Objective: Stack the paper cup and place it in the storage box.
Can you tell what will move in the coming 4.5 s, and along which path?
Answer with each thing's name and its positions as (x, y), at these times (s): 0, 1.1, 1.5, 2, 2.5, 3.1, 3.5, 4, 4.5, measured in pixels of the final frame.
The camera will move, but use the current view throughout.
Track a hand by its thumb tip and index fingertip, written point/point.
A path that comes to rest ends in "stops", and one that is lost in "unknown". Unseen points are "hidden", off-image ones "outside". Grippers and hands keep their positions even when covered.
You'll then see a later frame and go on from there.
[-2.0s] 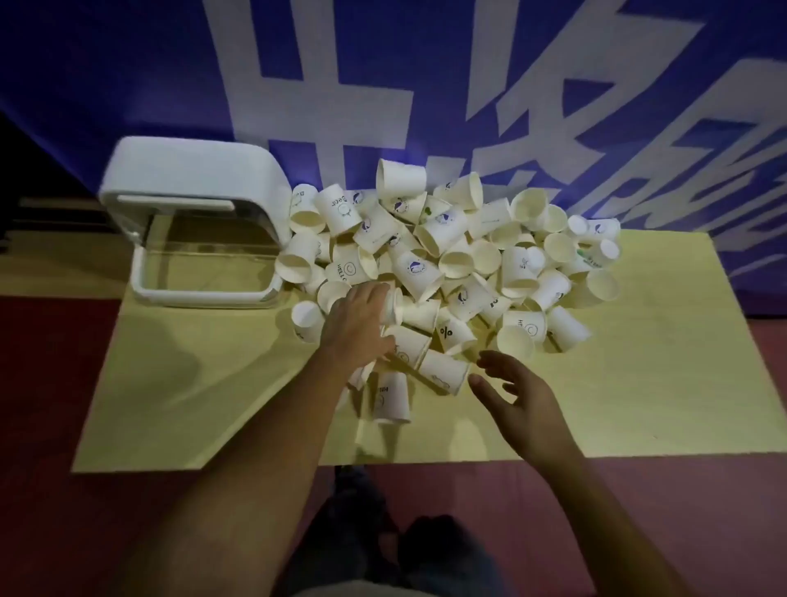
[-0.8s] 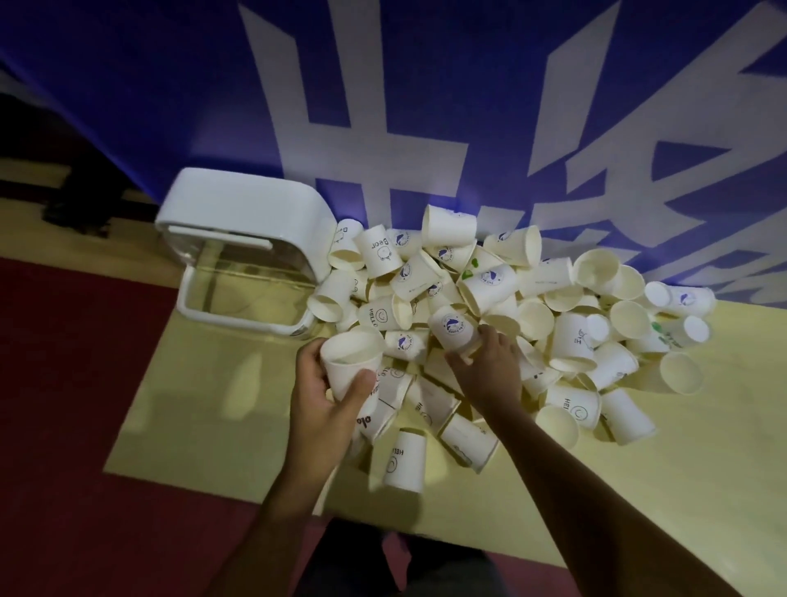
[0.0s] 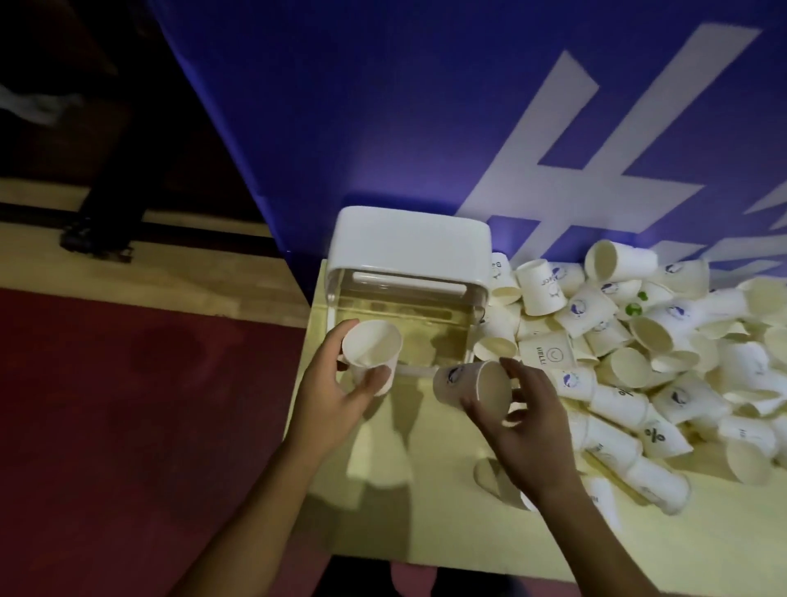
white paper cup: (373, 352) (354, 334) hidden hidden hidden hidden hidden hidden hidden
paper cup with blue logo: (472, 385) (382, 334) (362, 334) (365, 337) stops
white paper cup: (621, 261) (621, 261) (621, 261) (621, 261) (621, 261) (625, 264) (611, 262) (626, 268) (591, 305)
left hand: (386, 367)/(361, 324) (349, 358)/(351, 318) (342, 326)/(343, 311) (346, 337)/(354, 318) (412, 352)/(412, 327) (635, 298)/(618, 244) (638, 276)/(602, 252) (673, 280)/(633, 246) (634, 314)/(607, 271)
right hand: (467, 403)/(497, 364) (365, 346)/(398, 309) (339, 349)/(369, 308) (358, 348)/(383, 313) (438, 368)/(462, 333) (674, 431)/(680, 406) (730, 420)/(733, 397) (671, 369)/(669, 309) (660, 346)/(673, 304)

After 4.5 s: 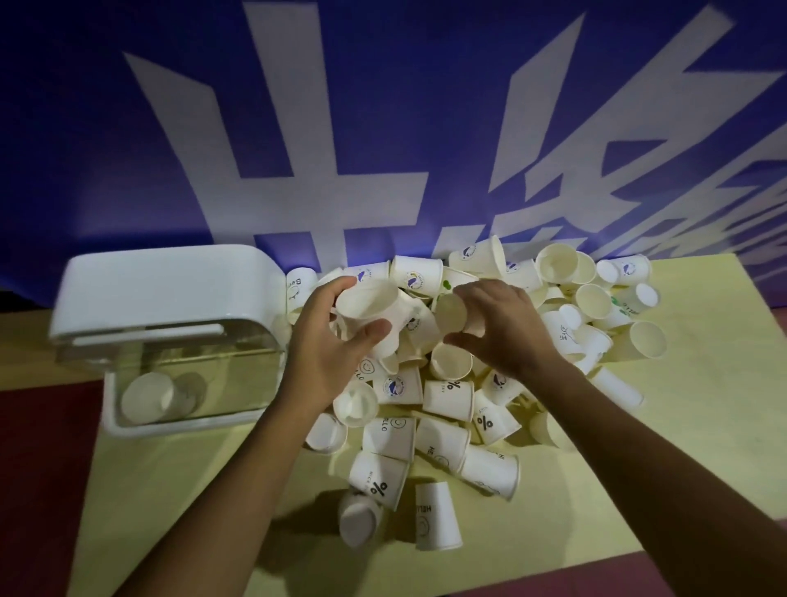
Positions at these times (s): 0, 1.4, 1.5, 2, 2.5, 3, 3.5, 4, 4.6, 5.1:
white paper cup: (369, 313) (153, 391) (162, 391) (161, 397) hidden hidden hidden hidden hidden hidden
paper cup with blue logo: (457, 314) (190, 410) (191, 409) (124, 397) (150, 395) stops
white paper cup: (355, 404) (355, 404) (355, 404) (355, 404) (355, 404) (355, 404) (355, 404) (363, 405) (346, 407) (301, 414)
left hand: (384, 320)/(356, 278) (141, 415)/(111, 376) (152, 414)/(125, 375) (140, 426)/(117, 379) (112, 396)/(125, 376) (119, 402)/(129, 377) (160, 423)/(166, 393) (365, 435)/(352, 376) (369, 427)/(332, 382) (319, 427)/(282, 389)
right hand: (446, 340)/(453, 293) (147, 428)/(199, 384) (155, 430)/(193, 388) (86, 426)/(125, 374) (113, 422)/(162, 369) (113, 423)/(167, 365) (190, 443)/(225, 400) (400, 470)/(409, 443) (455, 421)/(470, 399) (345, 367)/(377, 340)

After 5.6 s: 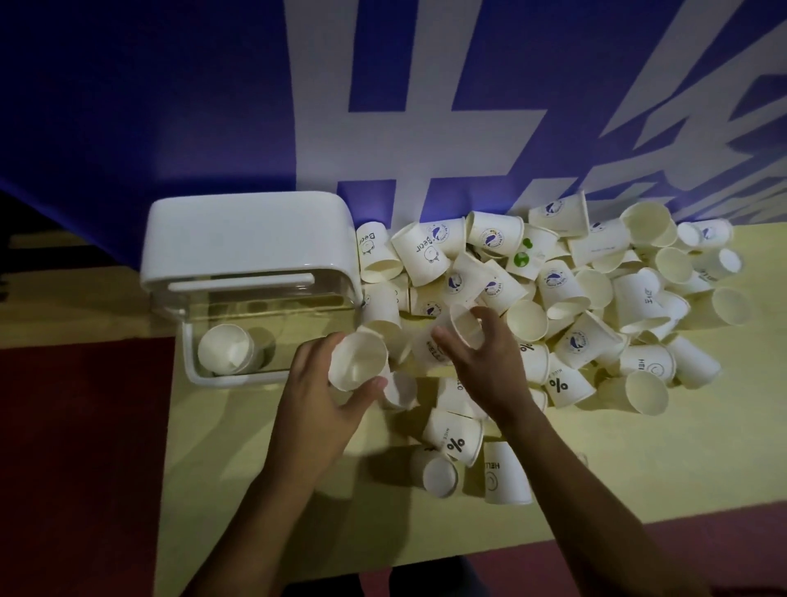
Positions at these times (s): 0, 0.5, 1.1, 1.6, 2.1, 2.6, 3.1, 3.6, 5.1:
white paper cup: (358, 362) (228, 380) (201, 343) (236, 349) (205, 354) hidden hidden hidden hidden
paper cup with HELLO smiley: (446, 337) (319, 360) (267, 369) (263, 355) (213, 342) (225, 348) stops
paper cup with Dear print: (421, 252) (421, 252) (421, 252) (421, 252) (421, 252) (421, 252) (421, 252) (421, 252) (523, 294)
left hand: (384, 379)/(350, 335) (241, 404)/(203, 351) (206, 364)/(173, 319) (241, 372)/(213, 328) (186, 367)/(179, 333) (192, 353)/(201, 326) (195, 352)/(205, 325) (282, 364)/(287, 336) (543, 319)/(507, 263)
right hand: (436, 326)/(464, 310) (277, 400)/(329, 329) (233, 401)/(269, 343) (221, 388)/(272, 322) (177, 377)/(216, 311) (197, 369)/(230, 315) (195, 369)/(233, 314) (324, 378)/(346, 351) (554, 301)/(593, 305)

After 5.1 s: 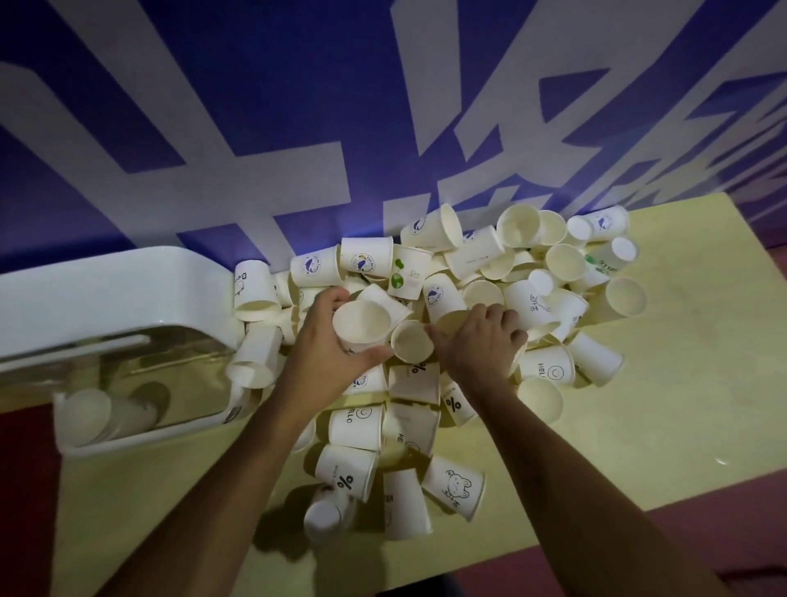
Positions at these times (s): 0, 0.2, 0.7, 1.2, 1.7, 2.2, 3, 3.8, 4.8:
paper cup with Dear print: (363, 326) (354, 335) (243, 375) outside (16, 429) (88, 413) hidden hidden hidden
paper cup with blue logo: (445, 302) (447, 304) (380, 334) (132, 419) (69, 430) (53, 420) (78, 416) stops
paper cup with blue logo: (337, 357) (337, 357) (337, 357) (337, 357) (337, 357) (337, 357) (337, 357) (337, 357) (347, 333)
left hand: (389, 348)/(350, 294) (377, 344)/(346, 306) (259, 393)/(234, 344) (32, 490)/outside (43, 454)/(5, 400) (110, 440)/(77, 389) (43, 426)/(57, 394) (64, 434)/(79, 407) (367, 343)/(334, 306)
right hand: (429, 320)/(476, 318) (438, 326)/(474, 315) (366, 362)/(416, 315) (107, 449)/(158, 384) (38, 460)/(91, 397) (14, 454)/(77, 388) (42, 442)/(84, 384) (141, 435)/(156, 414) (410, 362)/(433, 336)

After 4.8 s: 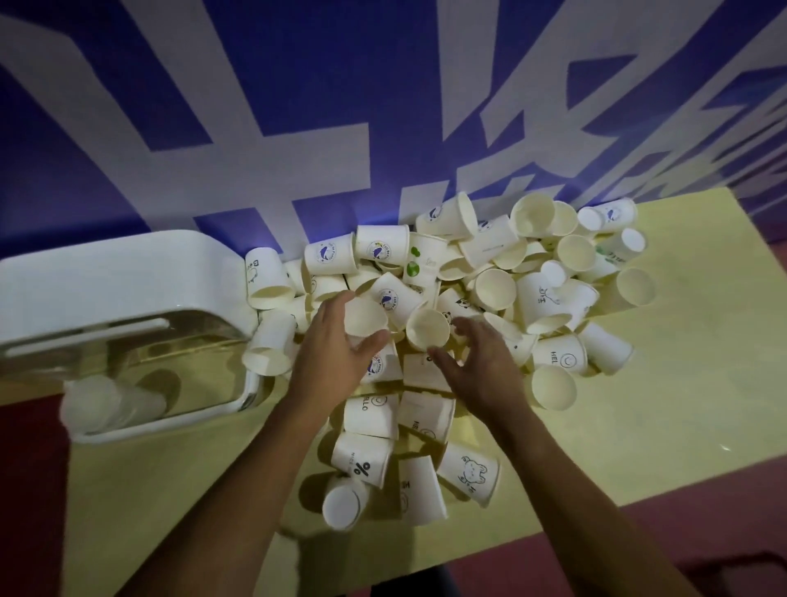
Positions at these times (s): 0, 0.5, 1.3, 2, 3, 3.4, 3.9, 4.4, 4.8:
paper cup with blue logo: (364, 320) (346, 349) (131, 407) (74, 405) hidden hidden hidden hidden hidden
paper cup with blue logo: (396, 299) (400, 302) (220, 379) (94, 407) (66, 402) (86, 400) stops
left hand: (387, 329)/(353, 293) (374, 365)/(331, 316) (148, 433)/(104, 376) (82, 429)/(43, 385) (19, 411)/(37, 385) (43, 413)/(57, 384) (51, 411)/(62, 380) (68, 419)/(81, 395) (322, 328)/(320, 289)
right hand: (430, 348)/(451, 324) (395, 321)/(427, 294) (175, 408)/(226, 340) (37, 444)/(97, 374) (4, 448)/(74, 372) (54, 432)/(94, 367) (59, 429)/(98, 368) (133, 407)/(160, 378) (334, 378)/(350, 358)

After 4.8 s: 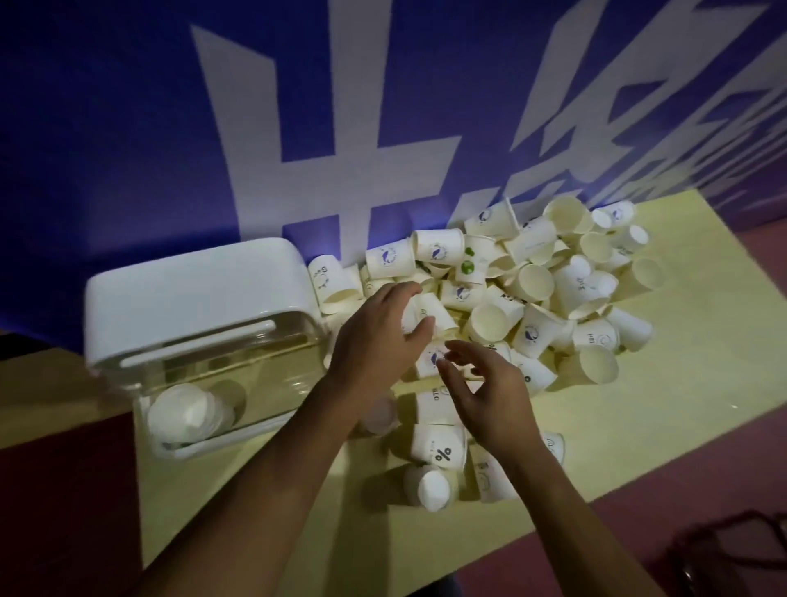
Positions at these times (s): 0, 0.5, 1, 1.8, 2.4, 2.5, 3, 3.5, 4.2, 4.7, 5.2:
paper cup with blue logo: (439, 246) (450, 240) (456, 249) (439, 310) (189, 433) (158, 446) (146, 419) (178, 412) hidden hidden hidden
paper cup with blue logo: (530, 241) (530, 241) (523, 242) (529, 299) (285, 395) (257, 404) (224, 411) (203, 407) (157, 417) (167, 416) (150, 420)
left hand: (431, 314)/(419, 282) (458, 267)/(453, 221) (477, 265)/(448, 231) (468, 326)/(434, 283) (229, 456)/(180, 394) (197, 464)/(147, 408) (181, 436)/(135, 392) (208, 433)/(166, 385) (125, 418)/(139, 392) (143, 421)/(151, 391) (135, 423)/(141, 397)
right hand: (442, 360)/(446, 343) (536, 297)/(537, 283) (522, 226)/(554, 222) (528, 308)/(532, 272) (268, 436)/(287, 354) (239, 444)/(253, 360) (210, 451)/(230, 367) (185, 443)/(214, 367) (134, 453)/(167, 375) (158, 438)/(192, 381) (198, 419)/(224, 374)

